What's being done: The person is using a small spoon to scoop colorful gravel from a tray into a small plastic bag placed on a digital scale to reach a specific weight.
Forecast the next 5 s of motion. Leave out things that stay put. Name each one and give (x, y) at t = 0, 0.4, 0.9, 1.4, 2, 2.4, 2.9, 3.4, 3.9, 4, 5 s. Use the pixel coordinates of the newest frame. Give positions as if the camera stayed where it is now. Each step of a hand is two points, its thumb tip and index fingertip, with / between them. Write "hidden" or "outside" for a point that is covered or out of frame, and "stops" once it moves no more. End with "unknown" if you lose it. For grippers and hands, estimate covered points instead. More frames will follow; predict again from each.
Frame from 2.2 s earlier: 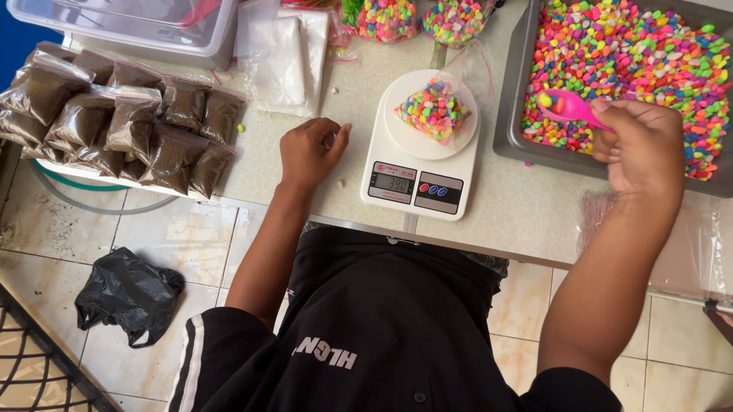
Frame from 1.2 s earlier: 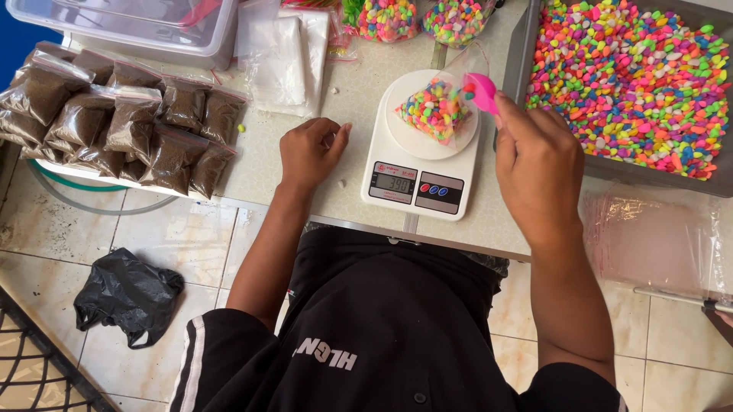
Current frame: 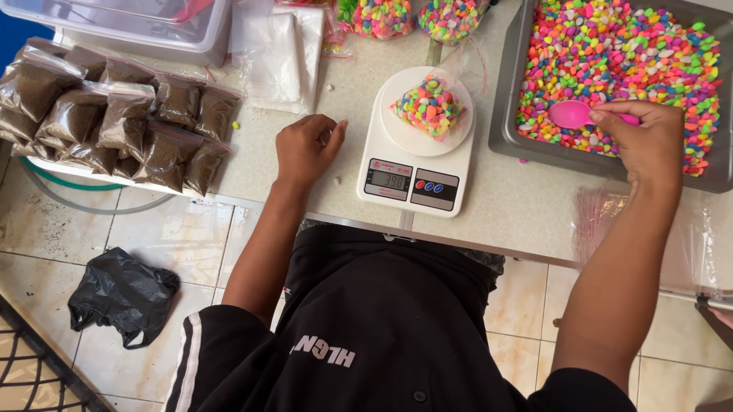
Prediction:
pink plastic spoon: (585, 116) (584, 116) (586, 117) (582, 115) (577, 110) (587, 111) (549, 99) (497, 88) (619, 88) (617, 89) (583, 106)
right hand: (589, 112)/(599, 103) (590, 108)/(601, 102) (591, 111)/(601, 106) (585, 112)/(596, 104) (579, 104)/(590, 95) (594, 102)/(602, 102) (561, 86)/(572, 79) (503, 92)/(500, 95) (638, 83)/(638, 83) (640, 85)/(637, 89) (593, 92)/(599, 94)

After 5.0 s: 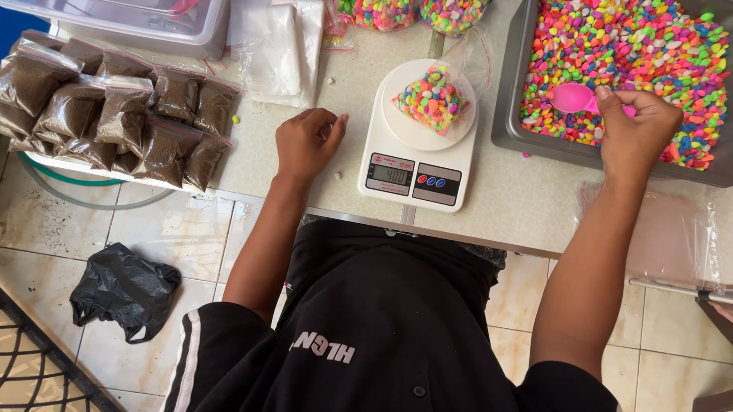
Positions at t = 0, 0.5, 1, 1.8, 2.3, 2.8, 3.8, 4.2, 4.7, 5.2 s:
clear bag of colorful gravel: (432, 97) (432, 97) (434, 98) (445, 101) (454, 165) (447, 163) (425, 174) (422, 179) (430, 185) (442, 181)
left hand: (343, 117)/(332, 130) (344, 116)/(332, 131) (433, 124)/(416, 89) (411, 74)/(413, 77) (425, 128)/(425, 129) (422, 115)/(428, 114) (427, 205)/(427, 153) (428, 204)/(425, 161) (420, 152)/(421, 167) (418, 148)/(439, 143)
right hand: (598, 86)/(604, 88) (618, 78)/(623, 92) (482, 113)/(494, 98) (503, 86)/(497, 94) (532, 189)/(538, 124) (427, 188)/(452, 140) (463, 185)/(451, 152) (443, 164)/(440, 143) (468, 159)/(455, 157) (498, 159)/(474, 152)

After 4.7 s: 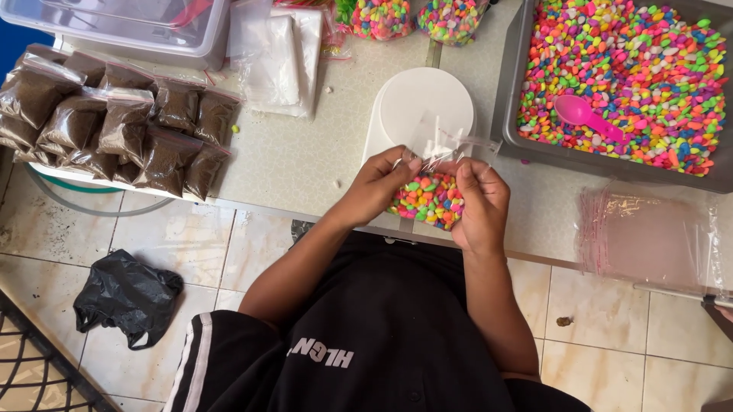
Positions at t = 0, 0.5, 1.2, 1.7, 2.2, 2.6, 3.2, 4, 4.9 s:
clear bag of colorful gravel: (429, 192) (441, 188) (435, 186) (432, 176) (378, 88) (355, 38) (352, 43) (342, 46) (342, 46)
left hand: (418, 159)/(419, 175) (417, 156)/(437, 151) (410, 163)/(412, 168) (413, 140)/(422, 143) (339, 54)/(361, 62) (318, 13)/(325, 40) (314, 17)/(332, 11) (299, 36)/(287, 20) (331, 138)/(329, 129)
right hand: (467, 167)/(454, 164) (497, 166)/(472, 159) (495, 177)/(475, 187) (492, 142)/(464, 154) (500, 139)/(485, 140) (515, 151)/(497, 152) (518, 156)/(494, 157) (520, 174)/(512, 175) (596, 218)/(591, 209)

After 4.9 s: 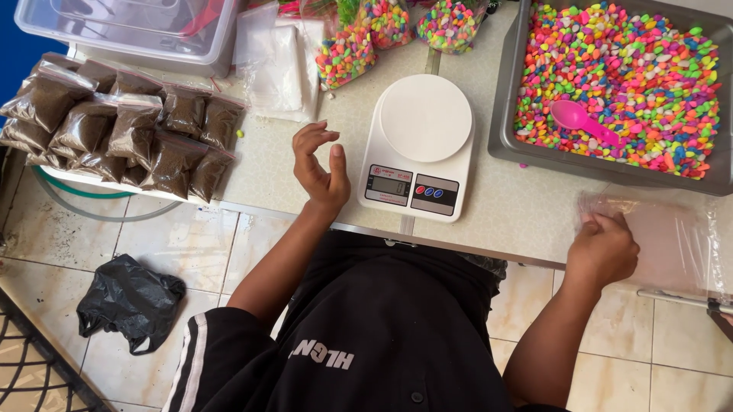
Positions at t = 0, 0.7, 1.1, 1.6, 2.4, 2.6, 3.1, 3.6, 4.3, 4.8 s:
empty clear zip bag: (644, 238) (652, 199) (413, 172) (417, 164) (419, 152) (419, 151) (423, 136) (425, 134) (415, 151) (439, 152)
left hand: (333, 146)/(332, 138) (351, 154)/(351, 151) (401, 206)/(396, 193) (405, 196)/(403, 201) (396, 174)/(391, 182) (404, 182)/(397, 184) (417, 175)/(407, 181) (426, 176)/(412, 187) (415, 170)/(419, 182) (445, 200)/(427, 155)
right hand: (596, 225)/(591, 216) (627, 259)/(602, 240) (413, 194)/(425, 202) (402, 218)/(415, 212) (418, 202)/(432, 194) (417, 194)/(428, 188) (429, 182)/(436, 175) (431, 185)/(433, 174) (433, 188)/(426, 172) (456, 173)/(435, 167)

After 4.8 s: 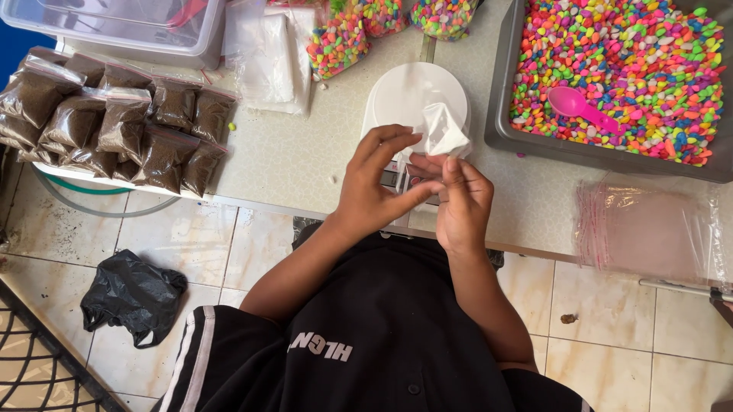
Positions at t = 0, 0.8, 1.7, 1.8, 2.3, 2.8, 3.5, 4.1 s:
empty clear zip bag: (432, 135) (444, 138) (434, 139) (432, 139) (409, 159) (414, 127) (412, 140) (426, 143)
left hand: (438, 184)/(419, 138) (423, 167)/(425, 155) (412, 168)/(420, 170) (411, 169)/(418, 170) (384, 143)/(389, 138) (426, 179)/(431, 170) (432, 199)/(443, 183) (433, 194)/(435, 185)
right hand: (450, 157)/(429, 151) (441, 165)/(438, 166) (424, 175)/(431, 154) (416, 176)/(426, 156) (398, 189)/(411, 198) (433, 186)/(439, 149) (455, 143)/(444, 106) (464, 140)/(447, 103)

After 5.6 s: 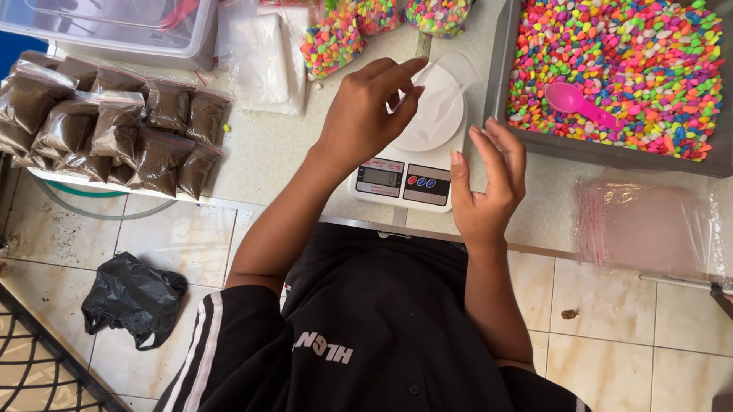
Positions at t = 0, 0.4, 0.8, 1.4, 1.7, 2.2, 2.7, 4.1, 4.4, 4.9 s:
pink plastic spoon: (578, 104) (578, 104) (578, 104) (581, 103) (582, 103) (580, 92) (628, 93) (605, 90) (601, 90) (595, 89)
empty clear zip bag: (433, 103) (432, 97) (427, 80) (423, 96) stops
left hand: (417, 90)/(425, 64) (415, 79)/(422, 63) (398, 71)/(406, 71) (393, 89)/(401, 82) (387, 93)/(396, 88) (388, 96)/(395, 93) (391, 87)/(391, 81) (393, 84)/(402, 64) stops
right hand: (461, 150)/(472, 131) (477, 151)/(490, 136) (508, 147)/(518, 135) (619, 119)/(632, 113) (604, 116)/(621, 124) (597, 117)/(608, 126) (679, 105)/(694, 88) (648, 68)/(643, 66) (645, 67)/(641, 66) (641, 64)/(636, 60)

